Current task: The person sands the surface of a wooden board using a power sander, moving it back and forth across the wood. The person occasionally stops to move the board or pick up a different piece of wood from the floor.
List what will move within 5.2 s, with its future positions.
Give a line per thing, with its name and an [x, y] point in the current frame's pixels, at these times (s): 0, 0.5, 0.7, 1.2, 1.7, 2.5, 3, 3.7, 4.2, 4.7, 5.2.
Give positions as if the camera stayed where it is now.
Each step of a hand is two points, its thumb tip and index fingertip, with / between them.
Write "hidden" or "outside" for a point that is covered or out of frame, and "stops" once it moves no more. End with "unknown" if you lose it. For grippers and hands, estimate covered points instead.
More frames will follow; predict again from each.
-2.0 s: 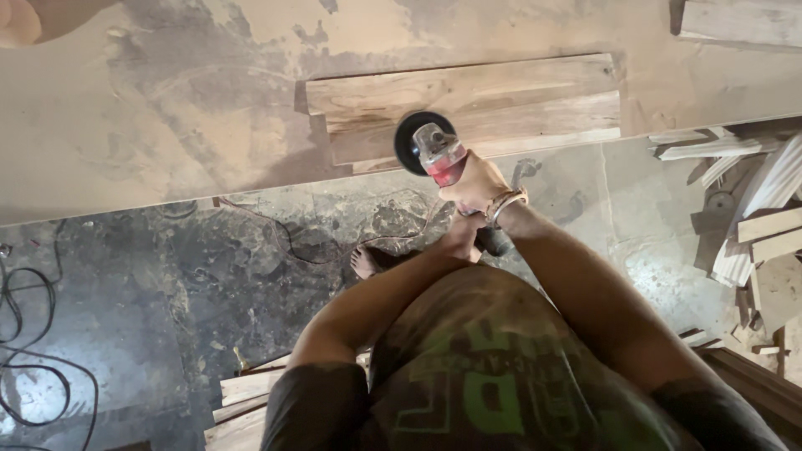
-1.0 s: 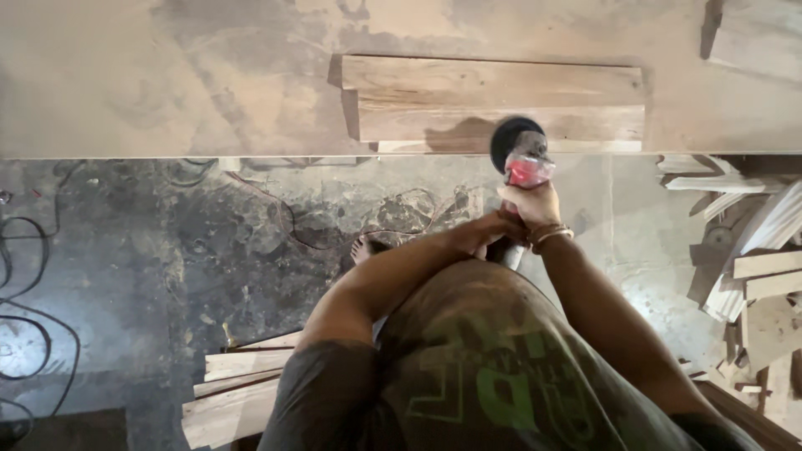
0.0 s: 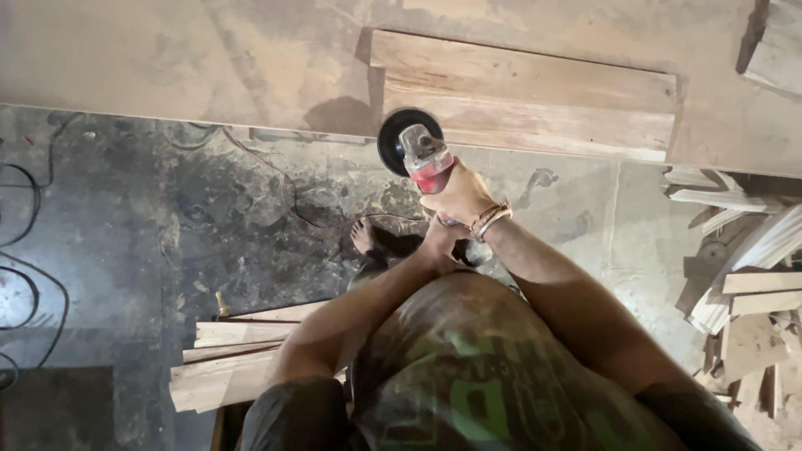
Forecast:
red angle grinder with sanding disc: [430, 175] [439, 184] [442, 187] [457, 190] [494, 185] [430, 175] [464, 175] [454, 170] [489, 163] [413, 156] [425, 147]
left hand: [478, 247]/[478, 215] [482, 240]/[477, 211] [486, 243]/[480, 215] [496, 250]/[493, 222] [515, 252]/[521, 233] [474, 231]/[470, 202] [501, 242]/[503, 217] [489, 235]/[493, 216] [503, 233]/[510, 220] [460, 218]/[462, 201] [448, 233]/[457, 210]
right hand: [424, 197]/[432, 165] [432, 204]/[445, 171] [434, 205]/[447, 170] [444, 208]/[462, 177] [476, 208]/[492, 182] [421, 194]/[432, 164] [452, 197]/[465, 173] [440, 196]/[455, 167] [470, 179]/[477, 161] [405, 180]/[418, 145] [412, 167]/[423, 148]

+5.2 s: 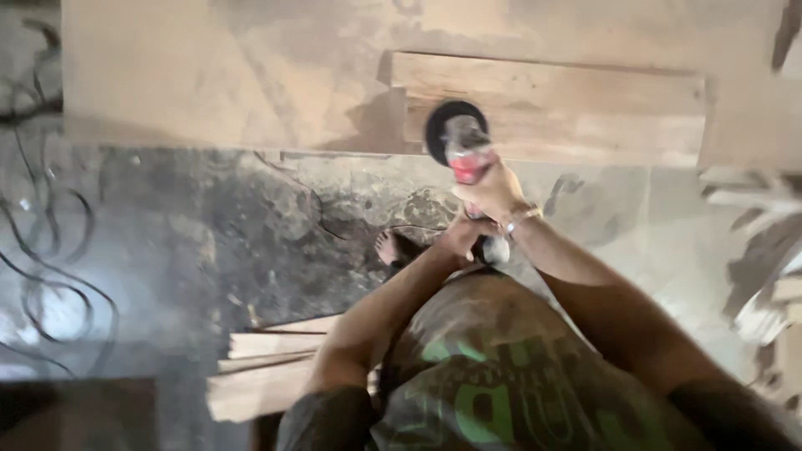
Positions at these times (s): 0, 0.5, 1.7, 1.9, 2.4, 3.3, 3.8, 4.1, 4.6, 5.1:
red angle grinder with sanding disc: [469, 167] [442, 167] [494, 169] [504, 169] [538, 162] [449, 141] [408, 157] [425, 169] [482, 176] [499, 179]
left hand: [496, 249]/[503, 226] [480, 220]/[482, 202] [519, 228]/[525, 221] [527, 232]/[535, 224] [534, 229]/[549, 228] [462, 214]/[468, 198] [441, 222]/[448, 201] [462, 232]/[470, 218] [507, 241]/[513, 239] [520, 268]/[528, 245]
right hand: [457, 187]/[467, 167] [442, 187]/[461, 160] [490, 192]/[510, 178] [496, 192]/[518, 177] [508, 177]/[517, 179] [437, 166]/[448, 160] [404, 182]/[414, 165] [424, 192]/[445, 170] [481, 201]/[499, 185] [493, 203]/[510, 186]

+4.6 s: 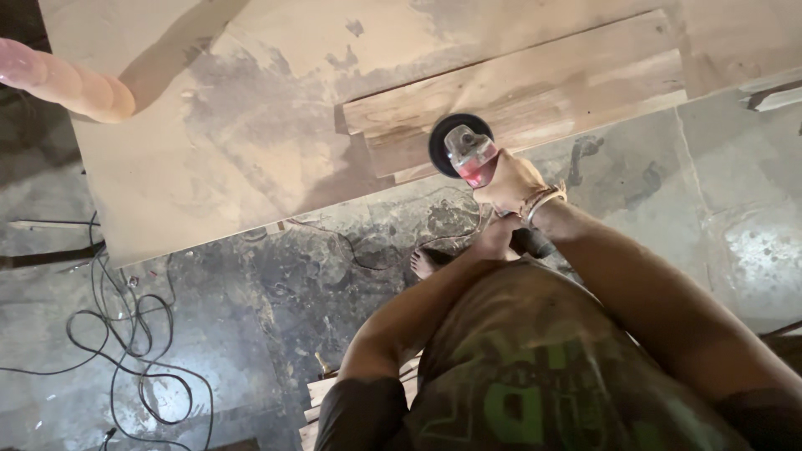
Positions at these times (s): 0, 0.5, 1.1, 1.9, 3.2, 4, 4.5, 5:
red angle grinder with sanding disc: [477, 168] [492, 166] [543, 158] [434, 163] [433, 181] [478, 173] [552, 167] [607, 158]
left hand: [526, 221]/[532, 217] [543, 245]/[544, 219] [566, 232]/[577, 224] [479, 223]/[484, 209] [485, 238]/[487, 225] [528, 251]/[531, 232] [591, 252]/[598, 234] [645, 247]/[654, 228]
right hand: [479, 194]/[495, 172] [492, 192]/[506, 170] [526, 181]/[537, 168] [427, 188]/[434, 172] [428, 203]/[433, 177] [478, 195]/[489, 170] [551, 187]/[563, 168] [606, 178]/[620, 162]

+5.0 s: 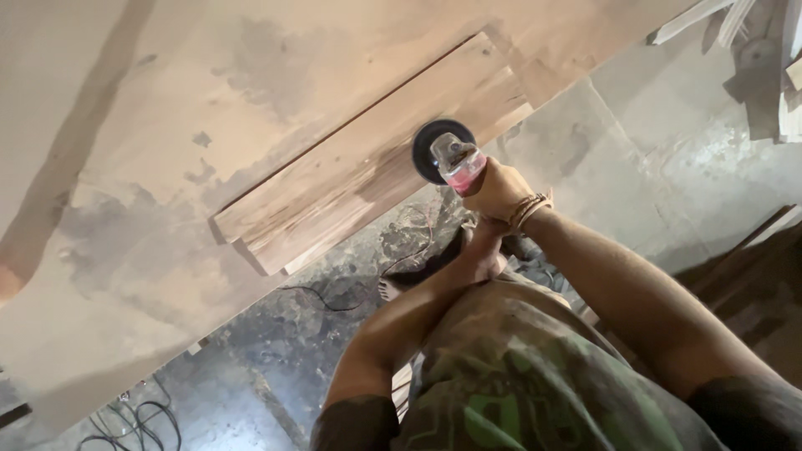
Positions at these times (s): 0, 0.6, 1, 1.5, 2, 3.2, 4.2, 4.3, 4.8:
red angle grinder with sanding disc: [465, 174] [519, 143] [537, 133] [546, 124] [481, 147] [293, 246] [444, 170] [461, 163] [519, 124]
left hand: [528, 249]/[531, 228] [581, 226]/[586, 205] [597, 214]/[602, 194] [599, 205]/[605, 186] [518, 217]/[528, 202] [374, 262]/[372, 245] [510, 235]/[507, 207] [523, 231]/[522, 203] [571, 191]/[575, 173]
right hand: [465, 199]/[479, 174] [520, 170]/[532, 146] [536, 161]/[545, 134] [542, 153]/[548, 133] [471, 174]/[483, 158] [309, 273]/[304, 236] [449, 197]/[460, 177] [465, 191]/[472, 176] [514, 152]/[522, 138]

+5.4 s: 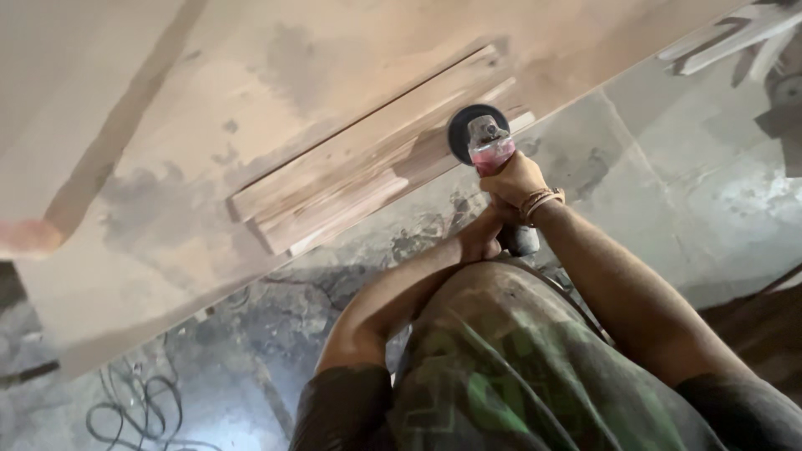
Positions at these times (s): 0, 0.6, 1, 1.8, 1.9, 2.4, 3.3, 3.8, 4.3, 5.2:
red angle grinder with sanding disc: [491, 158] [352, 199] [301, 213] [346, 203] [353, 200] [381, 193] [483, 148] [485, 144] [396, 187] [326, 208]
left hand: [529, 216]/[533, 201] [408, 238]/[404, 214] [363, 243]/[358, 218] [408, 230]/[409, 214] [416, 229]/[417, 214] [448, 242]/[450, 228] [535, 230]/[546, 203] [527, 218]/[537, 191] [453, 233]/[452, 206] [394, 236]/[386, 211]
right hand: [483, 183]/[497, 169] [349, 224]/[360, 204] [307, 238]/[315, 214] [343, 228]/[351, 200] [348, 227]/[357, 199] [377, 217]/[386, 195] [480, 174]/[493, 152] [477, 173]/[490, 157] [391, 212]/[407, 181] [326, 233]/[334, 206]

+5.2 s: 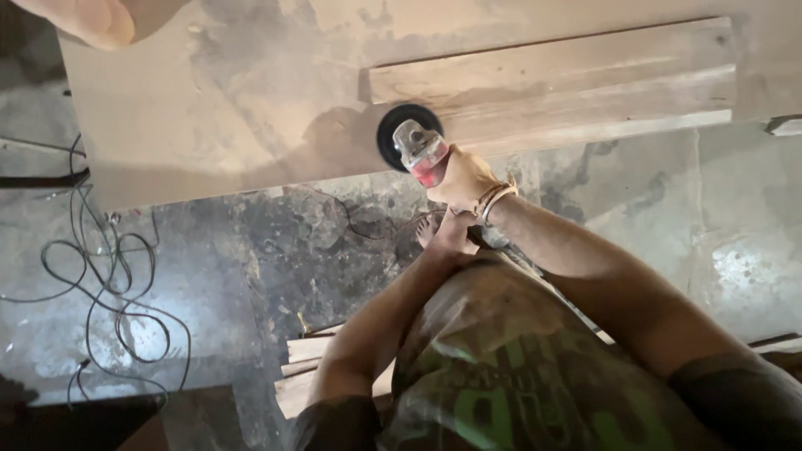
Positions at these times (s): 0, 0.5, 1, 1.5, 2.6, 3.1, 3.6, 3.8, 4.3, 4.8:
red angle grinder with sanding disc: [429, 164] [510, 161] [626, 150] [715, 209] [683, 245] [646, 222] [610, 213] [595, 212] [577, 208] [622, 217]
glued wooden board with staggered ends: [551, 88] [551, 88] [551, 88] [551, 88] [539, 120] [507, 139] [291, 268] [249, 281] [296, 206] [295, 180]
left hand: [482, 217]/[479, 189] [547, 220]/[551, 206] [600, 220]/[597, 205] [560, 122]/[545, 107] [381, 174]/[377, 180] [364, 197]/[365, 195] [197, 371]/[199, 367] [194, 418]/[212, 420] [433, 278]/[426, 260] [280, 242]/[310, 226]
right hand: [431, 191]/[443, 166] [504, 185]/[513, 163] [597, 161]/[611, 149] [702, 222]/[688, 194] [684, 267]/[659, 234] [654, 244]/[622, 210] [621, 235]/[586, 214] [605, 232]/[573, 208] [589, 226]/[556, 199] [630, 241]/[596, 211]

